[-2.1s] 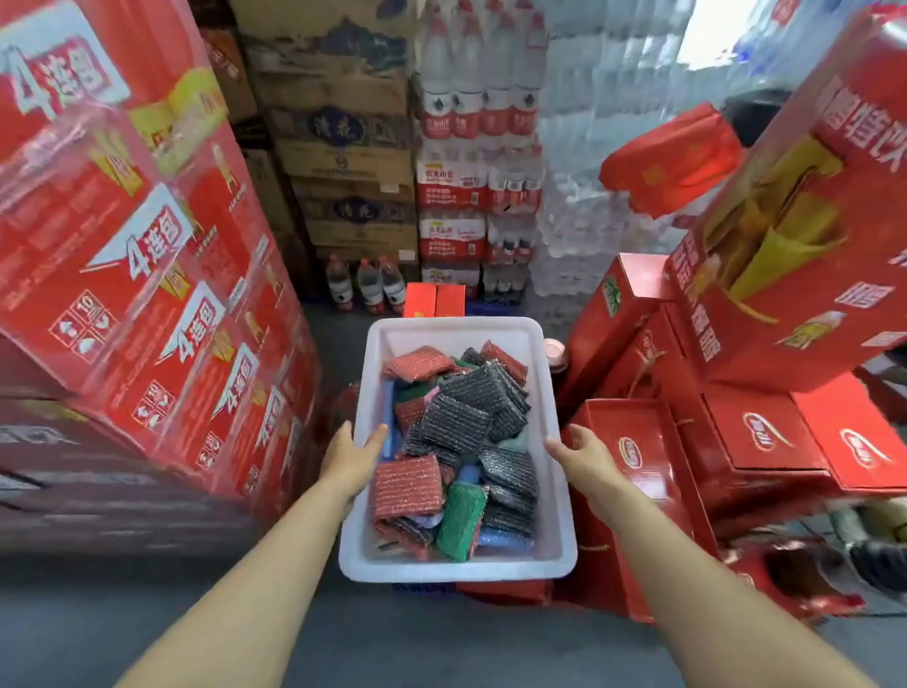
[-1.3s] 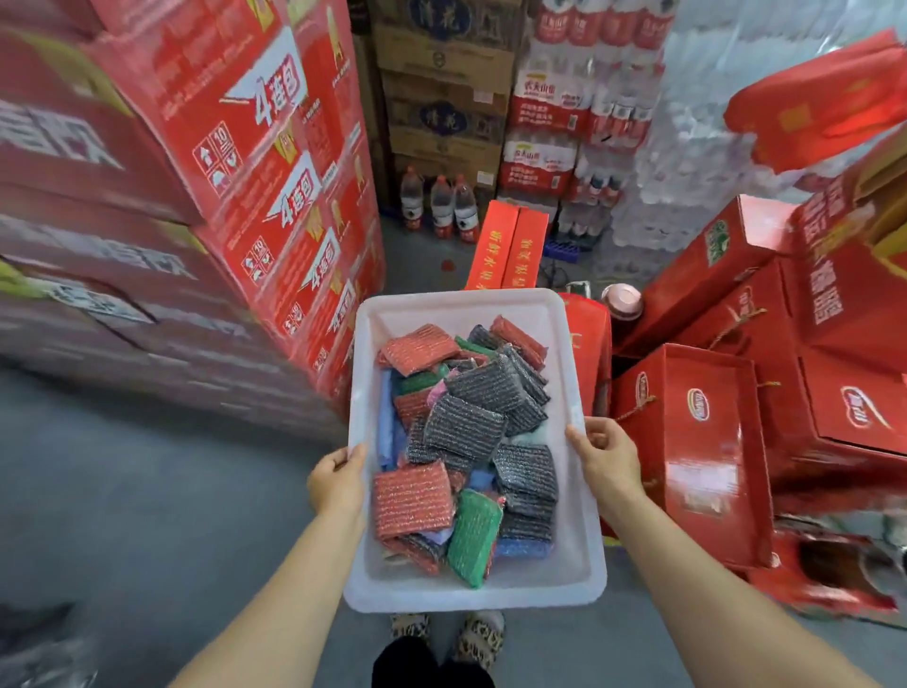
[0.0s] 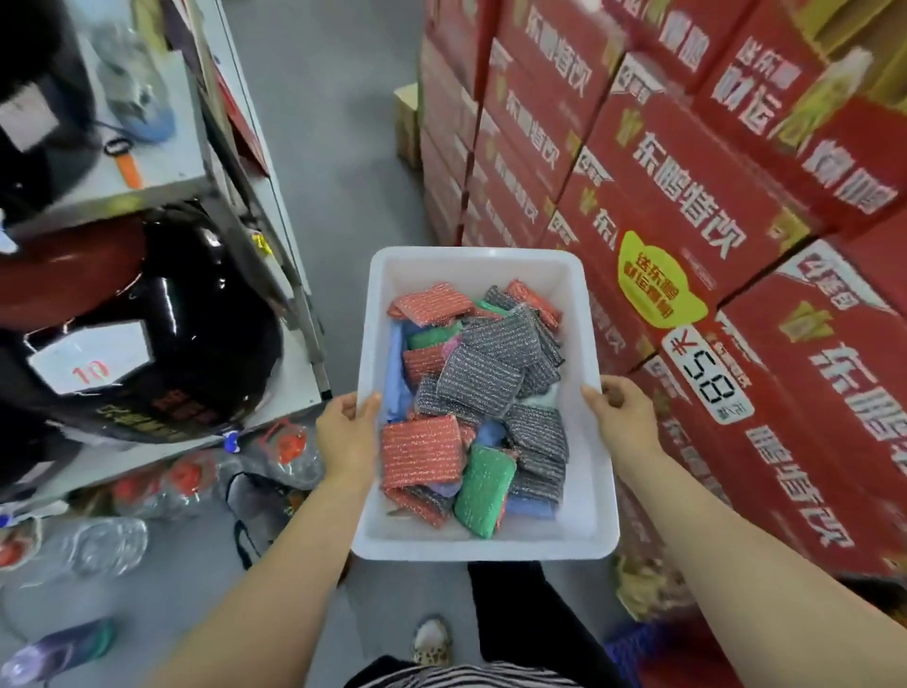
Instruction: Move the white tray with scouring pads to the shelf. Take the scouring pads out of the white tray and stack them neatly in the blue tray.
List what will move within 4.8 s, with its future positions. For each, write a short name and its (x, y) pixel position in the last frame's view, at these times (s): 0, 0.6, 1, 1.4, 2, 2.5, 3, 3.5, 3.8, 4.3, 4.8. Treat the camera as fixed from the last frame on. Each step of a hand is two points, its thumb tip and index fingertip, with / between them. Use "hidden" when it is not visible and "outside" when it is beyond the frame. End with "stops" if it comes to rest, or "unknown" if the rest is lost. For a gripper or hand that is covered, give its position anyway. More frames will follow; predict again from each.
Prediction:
white plastic tray: (485, 404) (395, 150) (336, 25) outside outside outside outside stops
gray scouring pad: (478, 380) (478, 380) (478, 380) (478, 380) (478, 380) (478, 380) (478, 380) outside outside outside outside
left hand: (374, 394)/(368, 405) (302, 158)/(301, 167) (256, 38)/(254, 40) outside outside outside outside outside outside outside outside
right hand: (587, 386)/(592, 385) (460, 119)/(464, 122) outside outside outside outside outside outside outside outside outside

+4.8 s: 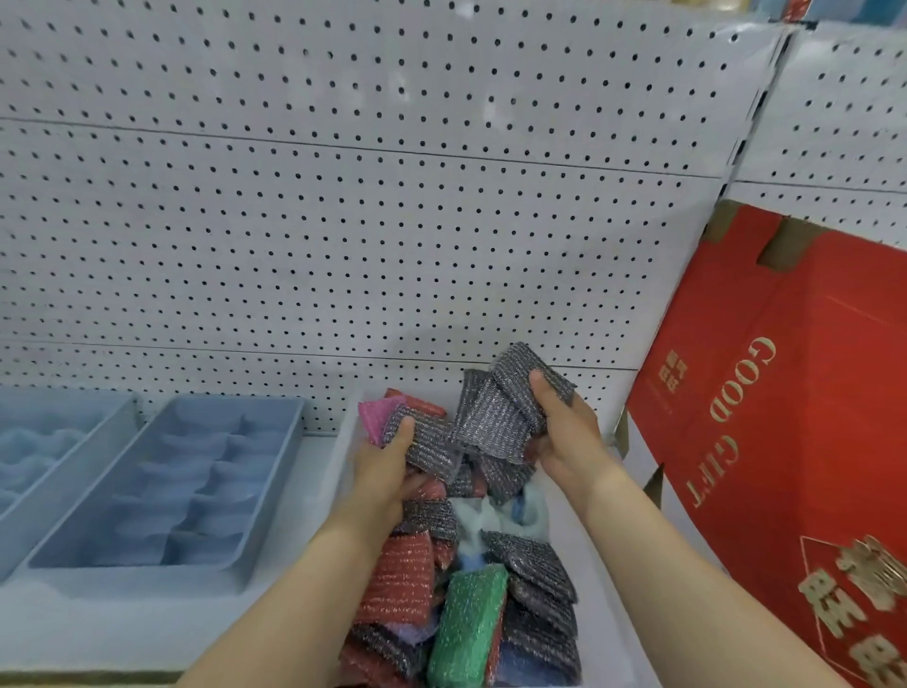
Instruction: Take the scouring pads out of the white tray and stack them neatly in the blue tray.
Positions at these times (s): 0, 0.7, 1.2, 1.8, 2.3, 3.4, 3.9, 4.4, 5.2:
gray scouring pad: hidden (416, 384) (227, 368) (210, 411) hidden (199, 406) stops
gray scouring pad: (425, 443) (380, 435) (105, 381) (103, 390) (126, 386) (138, 383) hidden hidden hidden
gray scouring pad: hidden hidden hidden hidden hidden (109, 394) (134, 398) (186, 403) hidden
gray scouring pad: hidden hidden hidden hidden hidden hidden hidden (89, 400) (122, 409)
pink scouring pad: (378, 417) (336, 395) (50, 376) (62, 385) (88, 381) (76, 368) (105, 370) (42, 375) (109, 369)
left hand: (415, 419)/(411, 420) (386, 413)/(383, 407) (106, 376)/(113, 376) (102, 382)/(111, 383) (129, 384)/(142, 383) (107, 378)/(123, 379) (122, 384)/(148, 385) (63, 389)/(75, 386) (108, 390)/(131, 392)
right hand: (529, 376)/(526, 378) (422, 387)/(430, 390) (229, 383)/(251, 379) (227, 406)/(228, 400) (134, 375)/(158, 384) (141, 365)/(158, 370) (138, 394)/(159, 388) (201, 395)/(213, 385) (108, 395)/(138, 398)

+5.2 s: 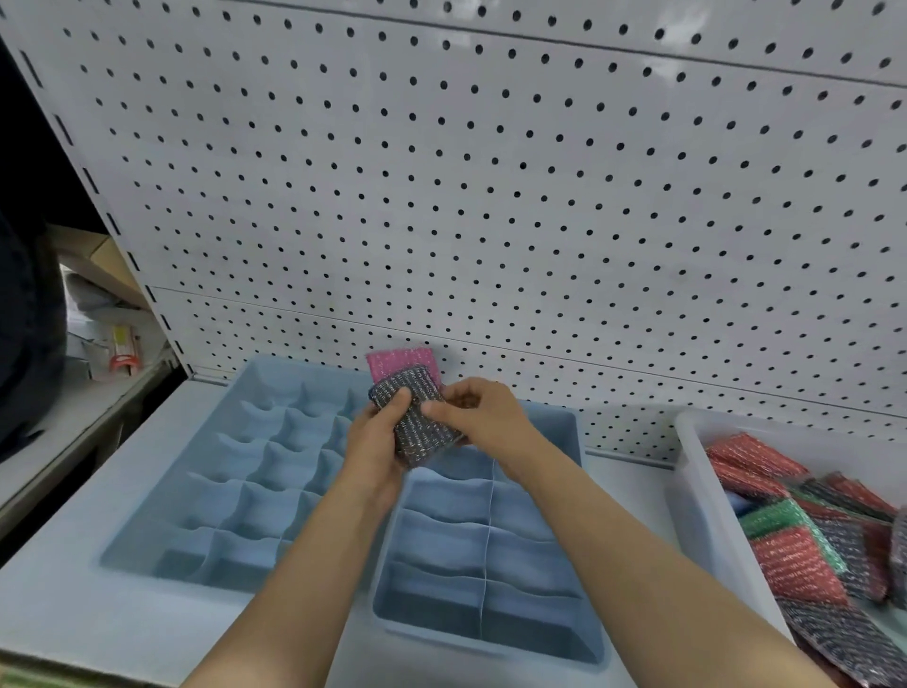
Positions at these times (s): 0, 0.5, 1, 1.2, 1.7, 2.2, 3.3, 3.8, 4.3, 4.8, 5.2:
gray scouring pad: (417, 414) (454, 421) (441, 443) (465, 432) stops
pink scouring pad: (402, 365) (369, 385) (389, 390) (416, 396) (468, 449) (464, 462) (463, 450) stops
green scouring pad: hidden hidden hidden hidden hidden hidden hidden hidden hidden outside (795, 451)
red scouring pad: (796, 565) (796, 565) (796, 565) (796, 565) (796, 565) (796, 565) (814, 580) (861, 550) (851, 490) (862, 506) (834, 547)
green scouring pad: (779, 518) (779, 518) (779, 518) (779, 518) (779, 518) (779, 518) (808, 536) (819, 484) (742, 447) (751, 465) hidden
left hand: (409, 393)/(419, 391) (363, 385)/(372, 382) (380, 392)/(387, 386) (407, 393)/(413, 392) (439, 469)/(437, 448) (441, 470)/(446, 448) (810, 570)/(767, 516) (840, 523)/(804, 499) (793, 444)/(769, 451) (801, 461)/(780, 472) (834, 466)/(798, 449)
right hand: (421, 405)/(437, 405) (465, 425)/(471, 409) (450, 440)/(453, 425) (444, 387)/(449, 394) (491, 455)/(486, 438) (476, 457)/(486, 447) (893, 573)/(887, 512) outside outside outside (877, 467)/(849, 466)

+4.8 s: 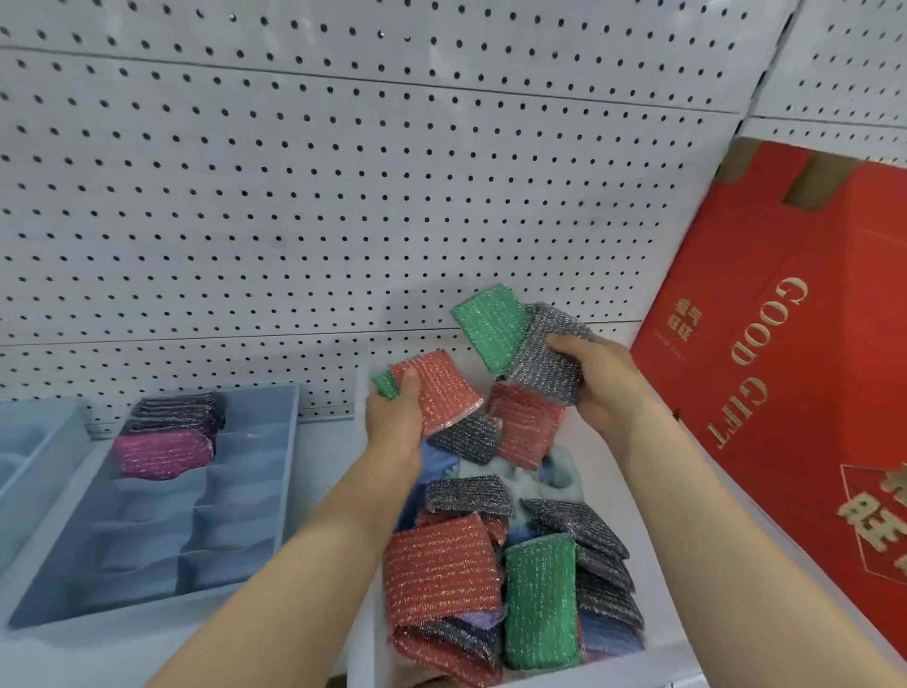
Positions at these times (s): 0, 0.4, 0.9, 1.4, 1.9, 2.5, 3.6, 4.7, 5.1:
gray scouring pad: (550, 357) (428, 373) (157, 410) (140, 460) (152, 451) stops
green scouring pad: (492, 326) (361, 357) outside outside (12, 429) (172, 423) (154, 462) stops
gray scouring pad: hidden hidden (79, 397) (42, 439) (60, 460) (34, 424) (168, 429) (139, 485) (139, 485)
red scouring pad: (438, 390) (389, 421) (78, 426) (31, 470) (38, 490) (23, 465) (14, 445) (74, 460) (139, 458)
green scouring pad: (387, 384) hidden hidden hidden hidden hidden hidden (62, 409) (3, 436)
left hand: (413, 371)/(417, 385) (399, 363)/(401, 361) (40, 380)/(36, 381) (10, 419)/(27, 409) (38, 433)/(53, 419) (28, 437)/(35, 423) outside/(8, 423) (53, 436)/(78, 424) outside/(2, 434)
right hand: (544, 345)/(547, 340) (422, 356)/(430, 363) (181, 406)/(201, 391) (172, 465)/(172, 447) (114, 403)/(139, 406) (178, 425)/(204, 415) (170, 427)/(196, 421) (73, 457)/(104, 449) (152, 457)/(167, 442)

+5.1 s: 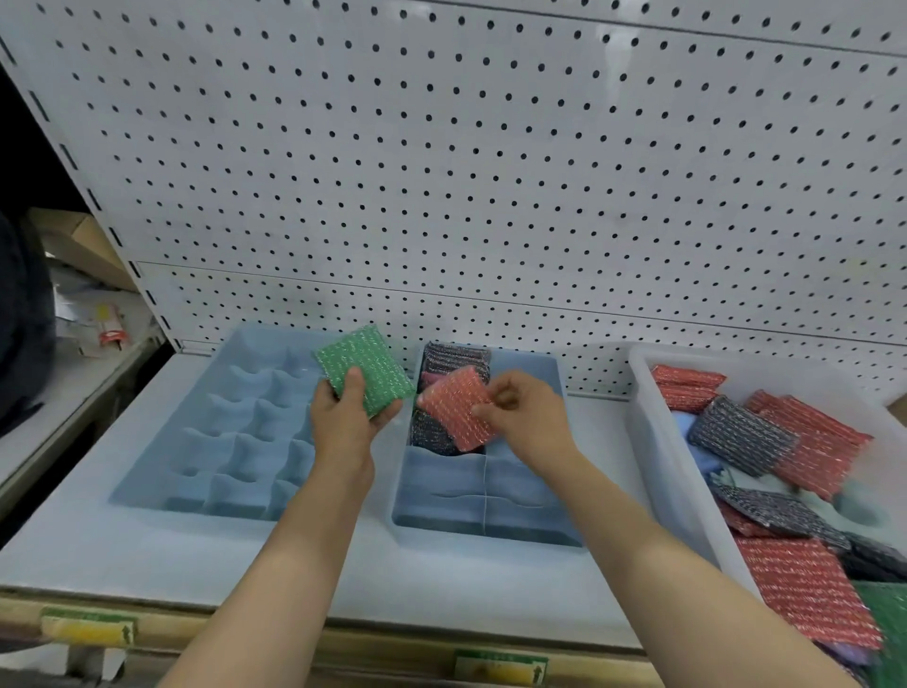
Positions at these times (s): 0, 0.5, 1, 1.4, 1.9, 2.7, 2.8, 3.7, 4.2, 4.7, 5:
red scouring pad: (459, 407) (433, 433) (448, 431) stops
green scouring pad: (364, 369) (363, 377) (405, 391) (453, 419) (457, 446) (453, 458) stops
red scouring pad: (819, 444) (819, 444) (819, 444) (819, 444) (819, 444) (819, 444) (819, 444) (797, 433) (858, 399) (825, 373) (713, 357)
gray scouring pad: (741, 436) (741, 436) (741, 436) (741, 436) (741, 436) (741, 436) (741, 436) (744, 437) (752, 452) (737, 389) (652, 404)
left hand: (355, 370)/(358, 366) (350, 376)/(353, 368) (392, 383)/(396, 381) (413, 421)/(405, 407) (405, 427)/(409, 412) (418, 406)/(401, 394) (468, 383)/(442, 370) (749, 418)/(717, 382) (748, 434)/(721, 426) (743, 363)/(750, 366) (709, 360)/(649, 360)
right hand: (471, 409)/(486, 398) (455, 435)/(453, 423) (444, 375)/(442, 380) (464, 425)/(473, 409) (476, 445)/(488, 442) (459, 434)/(469, 406) (528, 391)/(534, 370) (778, 448)/(786, 412) (839, 384)/(840, 382) (813, 361)/(798, 374) (703, 347)/(685, 362)

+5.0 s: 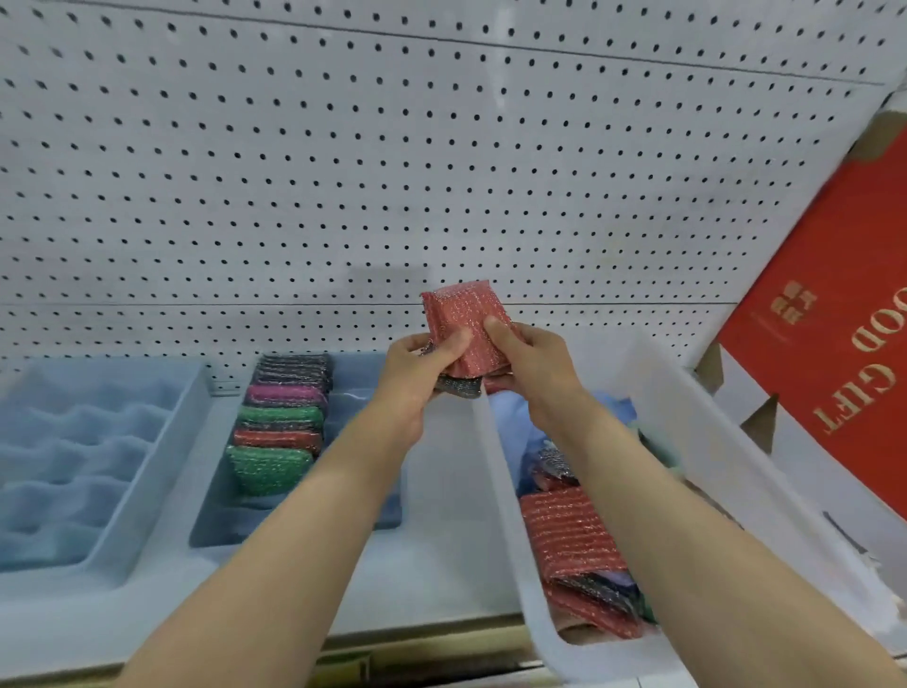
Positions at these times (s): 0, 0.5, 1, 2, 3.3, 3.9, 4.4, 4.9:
red scouring pad: (468, 326) (258, 388) (203, 484) (125, 484) stops
red scouring pad: hidden outside outside (35, 531) outside stops
red scouring pad: hidden hidden hidden outside (35, 463) (72, 553) outside outside
gray scouring pad: (456, 382) (215, 418) (163, 457) (158, 463) (212, 453) (164, 446) (244, 445) (258, 509)
left hand: (479, 331)/(455, 341) (193, 373)/(199, 375) (139, 409)/(156, 408) (114, 426)/(131, 427) (188, 442)/(203, 436) (133, 439)/(151, 438) (199, 447)/(208, 436) (219, 482)/(228, 465)
right hand: (486, 321)/(481, 338) (310, 391)/(320, 393) (271, 473)/(276, 459) (268, 469)/(278, 450) (281, 425)/(281, 423) (260, 496)/(256, 484) (241, 447)/(255, 435) (257, 498)/(256, 475)

